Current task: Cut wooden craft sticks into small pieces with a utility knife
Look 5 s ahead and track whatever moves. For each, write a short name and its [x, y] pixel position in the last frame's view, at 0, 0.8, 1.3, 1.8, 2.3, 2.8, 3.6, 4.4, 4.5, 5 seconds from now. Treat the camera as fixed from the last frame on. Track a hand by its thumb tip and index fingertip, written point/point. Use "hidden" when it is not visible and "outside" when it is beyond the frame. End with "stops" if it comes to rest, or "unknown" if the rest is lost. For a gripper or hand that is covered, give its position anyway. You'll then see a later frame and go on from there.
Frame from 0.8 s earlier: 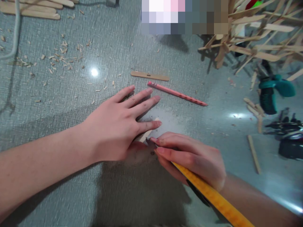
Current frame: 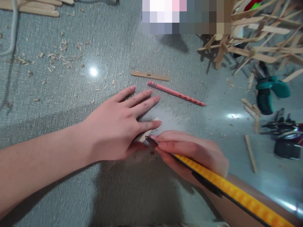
yellow and black utility knife: [215, 181] [233, 181] [258, 179] [255, 176] [257, 177] [251, 180] [257, 181] [229, 188] [225, 195] [214, 198]
wooden craft stick: [147, 132] [147, 133] [142, 137] [142, 135] [149, 139] [150, 140] [145, 137] [145, 140] stops
left hand: [148, 145]/[158, 124] [143, 145]/[158, 123] [148, 140]/[157, 123] [147, 131]/[148, 130] [145, 134]/[140, 133] [146, 139]/[142, 136] [153, 160]/[156, 122] [142, 155]/[161, 127] stops
right hand: [159, 151]/[155, 149] [165, 149]/[166, 150] [176, 149]/[179, 152] [176, 150]/[178, 152] [178, 150]/[179, 151] [173, 149]/[170, 151] [174, 150]/[172, 151] [160, 156]/[155, 159] [159, 159]/[152, 160] [158, 160]/[153, 168]

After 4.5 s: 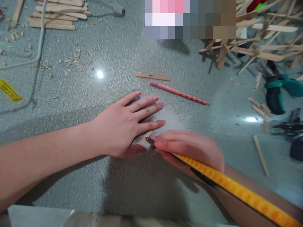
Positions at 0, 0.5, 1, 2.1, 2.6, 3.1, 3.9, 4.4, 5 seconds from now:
yellow and black utility knife: [218, 181] [207, 184] [217, 175] [212, 176] [204, 183] [205, 180] [210, 177] [206, 177] [202, 183]
right hand: [160, 152]/[153, 151] [158, 152]/[153, 158] [160, 150]/[154, 150] [161, 151]/[154, 152] [158, 150]/[154, 153] [157, 154]/[152, 153] [161, 151]/[154, 150] [160, 152]/[153, 150] [158, 154]/[153, 155]

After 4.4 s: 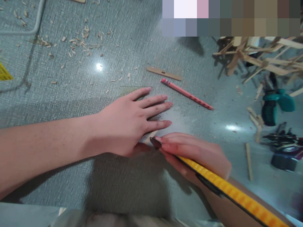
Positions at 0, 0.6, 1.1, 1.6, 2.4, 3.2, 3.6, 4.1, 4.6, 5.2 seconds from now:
yellow and black utility knife: [217, 183] [213, 189] [245, 192] [276, 164] [252, 183] [234, 186] [226, 187] [228, 188] [228, 179] [219, 186]
wooden craft stick: [152, 135] [152, 135] [151, 137] [154, 127] [155, 132] [153, 134] stops
left hand: [149, 149]/[170, 125] [148, 149]/[169, 125] [156, 150]/[159, 120] [155, 137]/[146, 133] [147, 148]/[167, 123] [148, 149]/[167, 124] [147, 148]/[165, 124] [147, 148]/[165, 124] [146, 147]/[166, 124] [149, 148]/[169, 127]
right hand: [164, 153]/[160, 151] [164, 154]/[161, 156] [174, 153]/[176, 152] [200, 134]/[207, 131] [177, 150]/[177, 150] [167, 151]/[164, 148] [166, 149]/[164, 151] [168, 149]/[164, 154] [166, 147]/[165, 149] [165, 148]/[165, 151]

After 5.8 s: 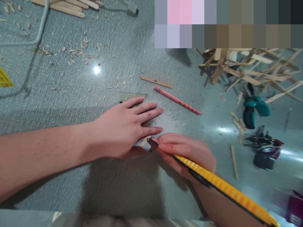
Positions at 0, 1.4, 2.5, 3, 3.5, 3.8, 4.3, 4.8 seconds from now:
yellow and black utility knife: [211, 180] [213, 182] [205, 180] [203, 179] [205, 180] [202, 178] [204, 177] [196, 184]

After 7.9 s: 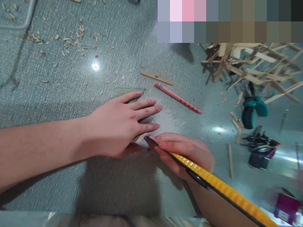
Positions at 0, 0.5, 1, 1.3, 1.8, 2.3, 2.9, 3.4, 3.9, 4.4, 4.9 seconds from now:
yellow and black utility knife: [207, 178] [203, 178] [198, 181] [207, 180] [243, 178] [237, 201] [211, 190] [195, 183] [182, 176] [177, 171] [180, 168]
wooden craft stick: [143, 136] [143, 136] [143, 136] [143, 135] [137, 137] [148, 135] [147, 133] [149, 133] stops
left hand: [142, 148]/[158, 128] [142, 149]/[158, 128] [140, 147]/[158, 129] [140, 149]/[157, 128] [147, 134]/[152, 123] [147, 126]/[142, 125] [142, 125]/[136, 126] [143, 123]/[139, 125] [143, 123]/[139, 127] stops
right hand: [156, 150]/[156, 147] [154, 150]/[154, 147] [156, 150]/[152, 151] [159, 150]/[156, 149] [204, 162]/[177, 148] [173, 152]/[183, 149] unknown

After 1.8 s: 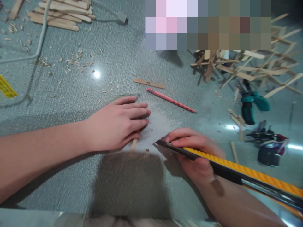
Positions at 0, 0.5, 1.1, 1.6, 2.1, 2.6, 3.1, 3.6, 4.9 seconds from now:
yellow and black utility knife: [230, 172] [229, 195] [206, 186] [193, 181] [178, 174] [175, 170] [177, 167] [180, 163] [188, 185]
wooden craft stick: [135, 139] [145, 137] [145, 135] [147, 135] [147, 135] [147, 134] [147, 133] hidden [170, 168]
left hand: [144, 136]/[148, 125] [143, 129]/[140, 128] [140, 128]/[135, 129] [140, 126]/[137, 128] [140, 126]/[138, 130] stops
right hand: [195, 159]/[172, 147] [169, 152]/[177, 148] unknown

